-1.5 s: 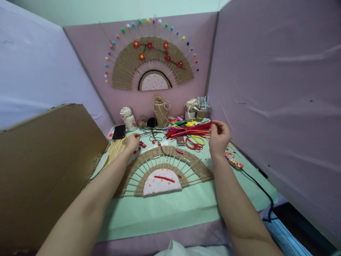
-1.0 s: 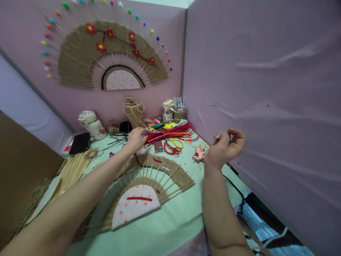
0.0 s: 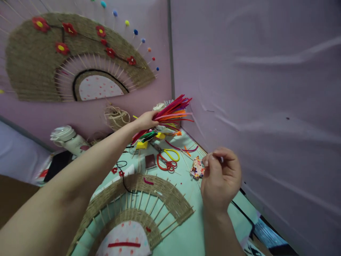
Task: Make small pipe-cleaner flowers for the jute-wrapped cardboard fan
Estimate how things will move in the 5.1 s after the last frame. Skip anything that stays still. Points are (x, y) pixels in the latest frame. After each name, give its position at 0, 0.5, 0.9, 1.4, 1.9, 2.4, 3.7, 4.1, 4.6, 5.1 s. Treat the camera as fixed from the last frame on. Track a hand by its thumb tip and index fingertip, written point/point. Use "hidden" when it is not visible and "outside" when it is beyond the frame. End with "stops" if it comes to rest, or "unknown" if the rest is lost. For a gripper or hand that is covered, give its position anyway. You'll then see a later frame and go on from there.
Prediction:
bundle of colorful pipe cleaners: (161, 117) (166, 138) (159, 137) (159, 137) (153, 140) (161, 123) (168, 131) stops
orange pipe-cleaner flower: (178, 133) (163, 123) (148, 113) (127, 98) (46, 223) (59, 226) (64, 228) (66, 226) (70, 220) (58, 214)
left hand: (158, 123)/(161, 117) (168, 135)/(167, 130) (182, 135)/(181, 133) (141, 106)/(139, 98) (55, 223)/(54, 211) (60, 230)/(65, 216) (59, 232)/(66, 223) (61, 230)/(67, 222) (67, 227)/(76, 210) (64, 214)/(65, 201)
right hand: (211, 156)/(214, 157) (210, 157)/(213, 157) (204, 159)/(206, 159) (184, 157)/(187, 155) (155, 147)/(156, 131) (156, 127)/(156, 121) (152, 132)/(152, 128) (151, 135)/(150, 133) (148, 131)/(148, 131) (123, 169)/(122, 169)

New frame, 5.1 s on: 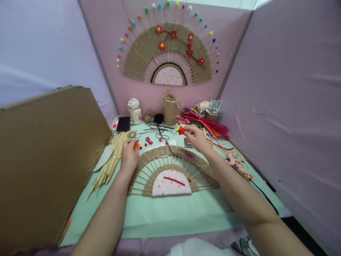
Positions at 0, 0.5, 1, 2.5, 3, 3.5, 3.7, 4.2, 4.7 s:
red pipe-cleaner flower: (182, 131) (164, 150) (171, 154) (173, 158) (169, 159) (170, 163) (170, 163) (169, 162) (174, 171)
left hand: (141, 147)/(140, 141) (164, 150)/(163, 148) (168, 153)/(171, 151) (170, 155)/(172, 155) (172, 161)/(170, 155) (174, 164)/(172, 160) (174, 165)/(173, 160) (173, 164)/(171, 160) (177, 174)/(178, 169)
right hand: (183, 132)/(180, 132) (168, 152)/(164, 149) (179, 151)/(174, 147) (178, 156)/(175, 157) (177, 157)/(174, 156) (176, 161)/(173, 161) (176, 161)/(173, 162) (176, 161)/(173, 162) (177, 166)/(173, 166)

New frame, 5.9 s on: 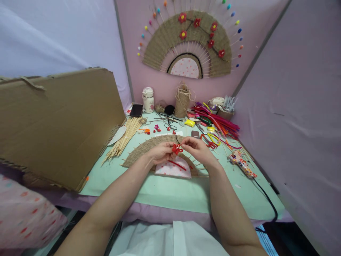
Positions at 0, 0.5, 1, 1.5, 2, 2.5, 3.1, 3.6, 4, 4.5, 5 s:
red pipe-cleaner flower: (177, 149) (178, 148) (177, 145) (177, 145) (178, 145) (176, 140) (178, 145) (173, 137) stops
left hand: (180, 150)/(180, 148) (181, 147)/(178, 147) (179, 144)/(177, 143) (180, 144)/(178, 144) (180, 145)/(179, 144) (177, 140)/(176, 138) (178, 143)/(178, 142) (173, 137)/(171, 135) (175, 139)/(174, 137) (175, 139)/(174, 137) (173, 137)/(171, 136)
right hand: (181, 146)/(180, 146) (182, 147)/(183, 148) (182, 142)/(182, 145) (182, 145)/(182, 148) (182, 144)/(185, 148) (180, 141)/(181, 147) (180, 144)/(183, 148) (178, 142)/(176, 140) stops

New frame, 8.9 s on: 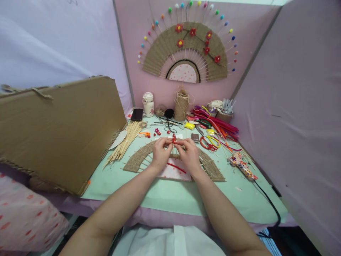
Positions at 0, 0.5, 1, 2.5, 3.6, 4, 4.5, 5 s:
red pipe-cleaner flower: (174, 141) (174, 140) (175, 140) (177, 145) (175, 150) (176, 150) (176, 151) (177, 153)
left hand: (172, 144)/(174, 144) (172, 143)/(172, 143) (175, 142)/(174, 139) (176, 144)/(176, 142) (179, 147)/(177, 148) (177, 147)/(176, 148) (178, 147)/(176, 148) (181, 151)/(178, 152)
right hand: (176, 144)/(175, 144) (176, 144)/(174, 143) (179, 143)/(176, 142) (180, 144)/(178, 142) (178, 147)/(178, 148) (178, 147)/(177, 148) (178, 147)/(181, 149) (181, 144)/(179, 146)

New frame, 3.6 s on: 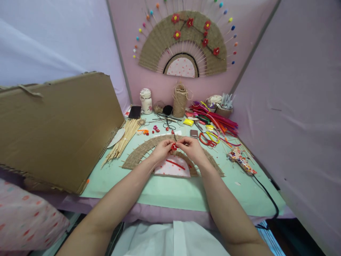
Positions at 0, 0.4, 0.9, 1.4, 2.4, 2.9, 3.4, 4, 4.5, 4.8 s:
red pipe-cleaner flower: (174, 146) (174, 147) (174, 148) (175, 150) (174, 151) (172, 137) (173, 137) (175, 138) stops
left hand: (177, 144)/(175, 145) (175, 144)/(174, 145) (176, 144)/(174, 145) (179, 148)/(176, 149) (174, 147)/(175, 150) (171, 136)/(171, 137) (175, 140)/(174, 140) stops
right hand: (176, 143)/(176, 145) (176, 144)/(175, 145) (176, 144)/(179, 146) (179, 141)/(178, 143) (175, 144)/(174, 148) (175, 141)/(173, 140) (177, 140)/(175, 140) (178, 141)/(178, 145) (180, 137)/(179, 140) (179, 139)/(178, 142)

